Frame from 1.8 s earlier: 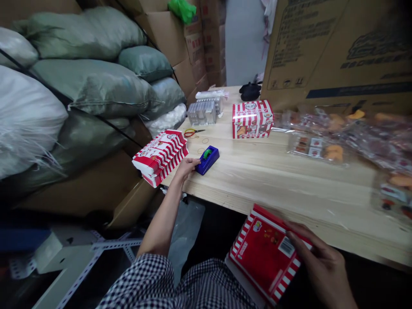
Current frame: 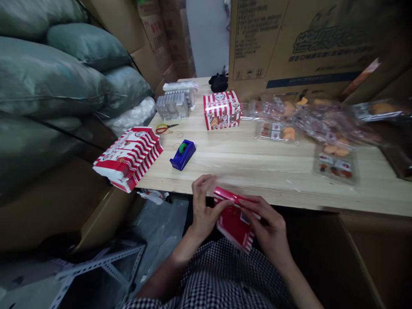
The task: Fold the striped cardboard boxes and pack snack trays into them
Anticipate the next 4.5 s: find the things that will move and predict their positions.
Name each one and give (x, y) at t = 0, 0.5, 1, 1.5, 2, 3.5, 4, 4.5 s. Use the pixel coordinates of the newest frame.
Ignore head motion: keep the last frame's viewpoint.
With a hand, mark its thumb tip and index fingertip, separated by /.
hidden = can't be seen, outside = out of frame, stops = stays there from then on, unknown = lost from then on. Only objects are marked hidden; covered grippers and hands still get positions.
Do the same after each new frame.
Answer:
red and white striped cardboard box: (236, 220) (234, 221) (221, 172) (223, 171) (223, 171) (224, 181) (233, 183) (234, 182)
clear plastic snack tray: (335, 160) (335, 160) (340, 157) (282, 172) (264, 196) (159, 189) (176, 184) (181, 184)
left hand: (231, 200)/(218, 178) (235, 192)/(231, 175) (224, 157)/(218, 148) (265, 205)/(271, 180) (241, 203)/(253, 196) (156, 193)/(155, 188) (173, 188)/(169, 182) unknown
right hand: (245, 210)/(238, 203) (257, 186)/(252, 184) (309, 157)/(325, 154) (278, 192)/(273, 176) (275, 188)/(285, 178) (224, 195)/(210, 169) (228, 196)/(220, 172) (227, 197)/(221, 171)

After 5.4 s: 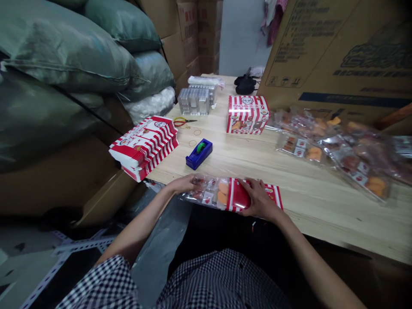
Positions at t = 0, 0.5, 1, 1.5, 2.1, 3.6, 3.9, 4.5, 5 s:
red and white striped cardboard box: (254, 197) (258, 194) (256, 201) (267, 224) (252, 254) (244, 261) (246, 262) (247, 259) (246, 263)
clear plastic snack tray: (209, 191) (222, 185) hidden hidden hidden hidden hidden hidden hidden
left hand: (203, 192)/(204, 188) (214, 180)/(212, 171) (244, 194)/(254, 192) (255, 210)/(246, 182) (239, 223)/(241, 214) (239, 221)/(243, 221) (248, 228)/(251, 224) (250, 224)/(258, 223) (245, 234)/(255, 225)
right hand: (241, 211)/(238, 180) (245, 208)/(245, 177) (242, 213)/(257, 182) (272, 228)/(308, 207) (277, 240)/(278, 228) (270, 237)/(264, 233) (264, 234)/(260, 226) (266, 230)/(261, 224) (267, 234)/(257, 224)

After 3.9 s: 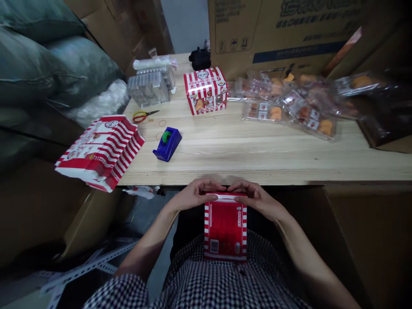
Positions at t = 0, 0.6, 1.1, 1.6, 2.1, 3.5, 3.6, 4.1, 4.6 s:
left hand: (220, 198)/(224, 193) (222, 193)/(231, 190) (218, 204)/(227, 193) (218, 201)/(226, 188) (216, 198)/(215, 176) (208, 191)/(210, 195) (209, 190)/(211, 190) (213, 197)/(217, 190) (213, 194)/(217, 191)
right hand: (234, 198)/(231, 193) (236, 194)/(232, 190) (238, 197)/(229, 192) (241, 194)/(235, 192) (245, 198)/(235, 196) (244, 194)/(236, 190) (244, 194)/(236, 190) (244, 196)/(235, 193) (241, 197)/(232, 193)

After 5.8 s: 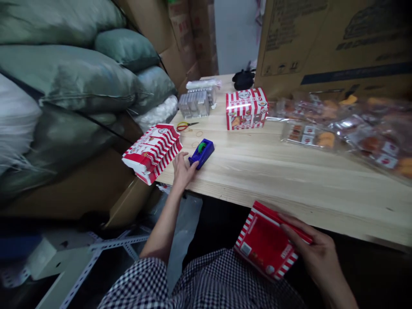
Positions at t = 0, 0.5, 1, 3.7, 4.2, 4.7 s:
red and white striped cardboard box: (268, 241) (262, 247) (263, 236) outside hidden hidden
red and white striped cardboard box: hidden hidden hidden (177, 148) (146, 147) (222, 162)
left hand: (200, 164)/(194, 156) (195, 154)/(193, 157) (193, 166)/(192, 169) (228, 179)/(228, 159) (153, 152)/(150, 157) (194, 179)/(201, 174)
right hand: (283, 227)/(279, 217) (276, 233)/(272, 221) (281, 228)/(282, 216) unknown

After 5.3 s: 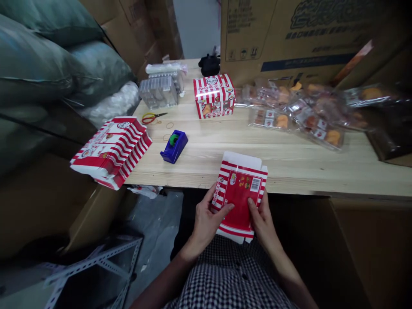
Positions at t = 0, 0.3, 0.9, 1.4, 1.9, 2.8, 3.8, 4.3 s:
red and white striped cardboard box: (239, 196) (244, 194) (239, 202) (244, 208) (245, 209) (240, 219) (233, 222) (235, 229)
left hand: (232, 205)/(220, 182) (234, 204)/(222, 182) (234, 205)/(222, 184) (237, 207)/(230, 187) (232, 200)/(233, 188) (220, 194)/(220, 183) (218, 189)/(218, 189) (219, 192)/(219, 198)
right hand: (250, 199)/(259, 183) (253, 198)/(261, 182) (246, 203)/(253, 185) (245, 207)/(253, 188) (254, 201)/(252, 183) (238, 217)/(244, 199) (251, 196)/(245, 185) (249, 195)/(245, 193)

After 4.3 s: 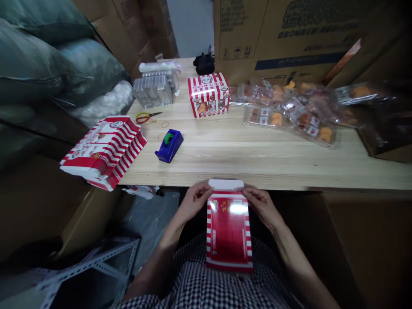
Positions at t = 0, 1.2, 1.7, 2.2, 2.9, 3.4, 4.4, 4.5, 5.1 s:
red and white striped cardboard box: (229, 227) (233, 233) (233, 235) (234, 232) (235, 234) (235, 236) (239, 221) (239, 221) (241, 187)
left hand: (214, 191)/(214, 197) (219, 193)/(226, 189) (221, 197)/(228, 197) (225, 194)/(231, 187) (225, 197)/(231, 194) (224, 205)/(233, 196) (165, 150)/(160, 153) (163, 149)/(159, 153) (156, 155)/(158, 155)
right hand: (243, 193)/(239, 191) (246, 191)/(244, 192) (246, 199)/(244, 201) (245, 193)/(239, 187) (245, 198)/(236, 193) (249, 203)/(236, 196) (255, 198)/(249, 192) (255, 198)/(249, 191) (252, 158)/(252, 155)

